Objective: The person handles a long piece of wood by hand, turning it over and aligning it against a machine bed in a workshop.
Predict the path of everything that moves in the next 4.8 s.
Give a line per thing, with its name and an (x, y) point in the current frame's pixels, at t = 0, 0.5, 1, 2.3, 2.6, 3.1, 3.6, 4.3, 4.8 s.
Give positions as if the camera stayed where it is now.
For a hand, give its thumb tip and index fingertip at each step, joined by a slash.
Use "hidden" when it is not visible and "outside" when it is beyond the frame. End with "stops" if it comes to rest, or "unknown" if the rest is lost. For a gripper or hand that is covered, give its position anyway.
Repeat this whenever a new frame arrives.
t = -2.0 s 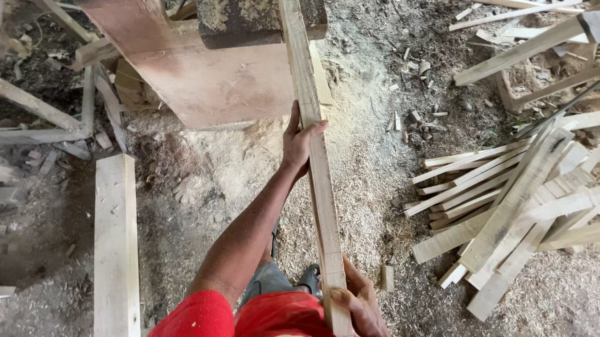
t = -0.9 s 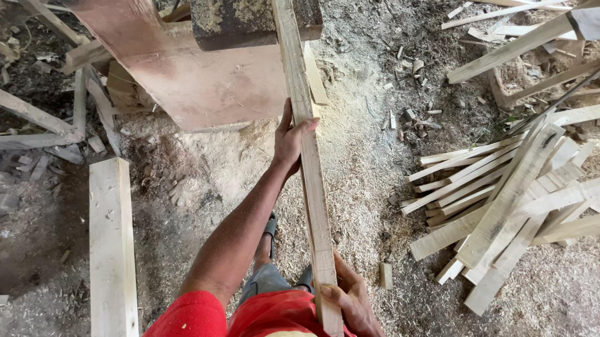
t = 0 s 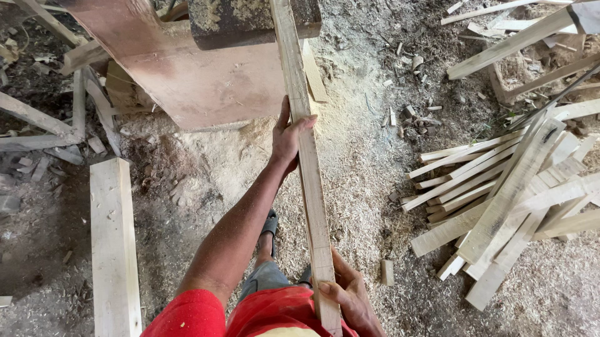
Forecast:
right hand: (323, 284)/(329, 246) (323, 282)/(329, 246) (321, 282)/(328, 244) (320, 286)/(322, 244) (318, 282)/(321, 241) (313, 281)/(317, 241) stops

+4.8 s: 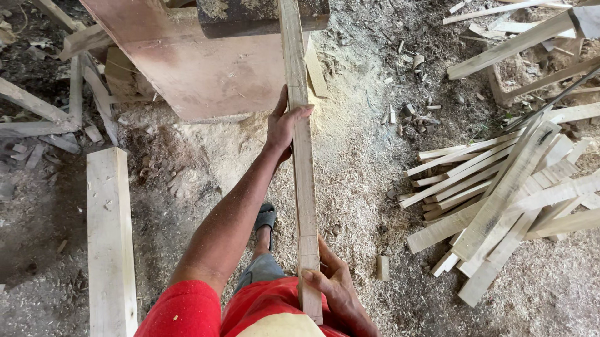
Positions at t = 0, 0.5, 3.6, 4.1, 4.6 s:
long wooden plank: (302, 138) (303, 137) hidden (327, 115) (285, 121)
left hand: (298, 106)/(283, 85) (298, 106)/(283, 86) (440, 183)/(440, 156) (343, 106)/(334, 85) (287, 99)/(271, 79)

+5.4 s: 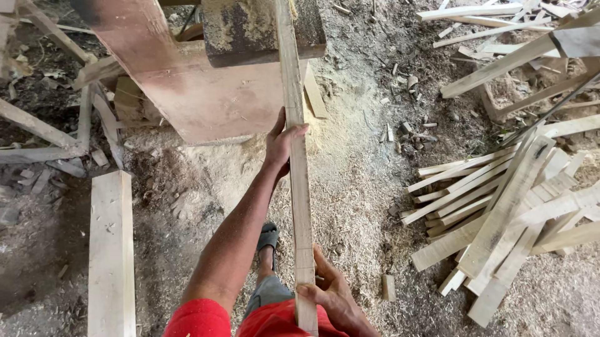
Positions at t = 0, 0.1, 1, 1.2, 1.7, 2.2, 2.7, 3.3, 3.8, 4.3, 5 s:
right hand: (302, 286)/(314, 245) (302, 286)/(314, 246) (301, 286)/(315, 246) (301, 289)/(314, 244) (292, 284)/(308, 242) (286, 287)/(306, 244) stops

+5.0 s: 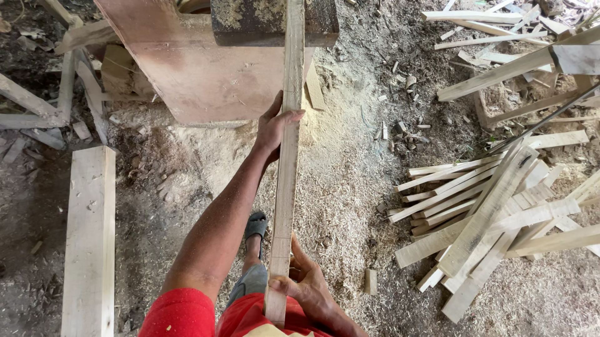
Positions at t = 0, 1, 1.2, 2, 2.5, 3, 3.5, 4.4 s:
long wooden plank: (291, 139) (291, 140) (292, 140) (303, 152) (308, 158) (310, 147) (314, 142) (312, 141)
left hand: (291, 110)/(279, 89) (292, 110)/(280, 90) (292, 110)/(281, 90) (307, 122)/(297, 103) (307, 127)/(296, 108) (312, 118)/(301, 101) (315, 113)/(299, 95) (315, 111)/(298, 93)
right hand: (274, 281)/(293, 235) (275, 279)/(295, 235) (276, 280)/(295, 235) (290, 293)/(311, 249) (307, 313)/(319, 264) (312, 294)/(315, 255) (309, 286)/(309, 252) (301, 284)/(307, 247)

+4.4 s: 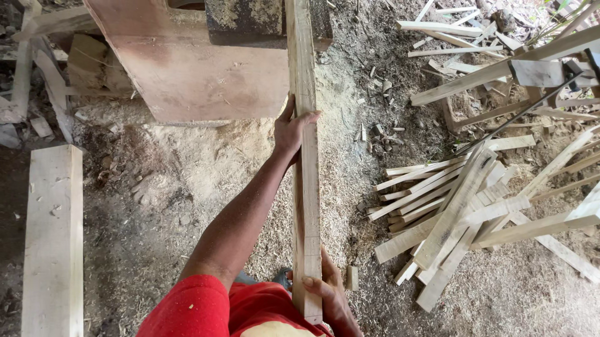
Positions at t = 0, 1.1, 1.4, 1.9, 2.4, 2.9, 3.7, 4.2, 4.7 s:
long wooden plank: (308, 140) (287, 140) (283, 140) (280, 140) (276, 137) (275, 135) (273, 136) (273, 137) (269, 133)
left hand: (308, 112)/(290, 94) (288, 112)/(274, 98) (285, 111)/(281, 103) (281, 112)/(267, 95) (275, 110)/(271, 101) (274, 108)/(263, 93) (271, 108)/(265, 95) (270, 110)/(269, 100) (267, 110)/(258, 97)
right hand: (307, 279)/(305, 244) (277, 283)/(288, 237) (274, 281)/(289, 237) (272, 286)/(284, 238) (265, 282)/(275, 235) (267, 279)/(275, 233) (265, 279)/(275, 234) (270, 280)/(275, 233) (261, 277)/(272, 231)

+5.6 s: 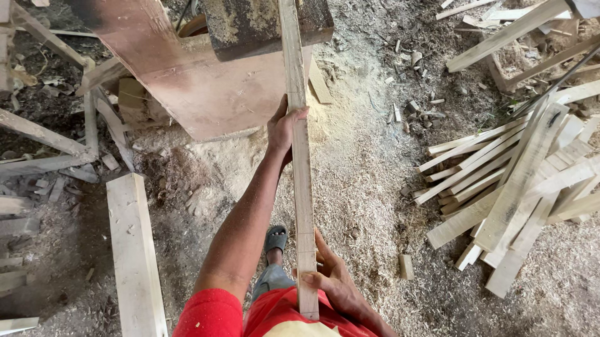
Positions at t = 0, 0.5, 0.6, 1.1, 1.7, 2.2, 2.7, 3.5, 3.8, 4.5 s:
left hand: (294, 107)/(287, 95) (295, 108)/(284, 95) (295, 108)/(285, 95) (296, 108)/(286, 95) (296, 106)/(290, 95) (298, 102)/(297, 92) (302, 112)/(294, 102) (300, 112)/(295, 104) (297, 104)/(299, 99) (297, 111)/(293, 103)
right hand: (308, 275)/(316, 228) (308, 274)/(317, 228) (308, 275)/(315, 228) (310, 274)/(317, 227) (313, 271)/(317, 224) (322, 264)/(323, 220) (326, 273)/(325, 228) (321, 275)/(321, 231) (313, 270)/(317, 226) (312, 278)/(313, 231)

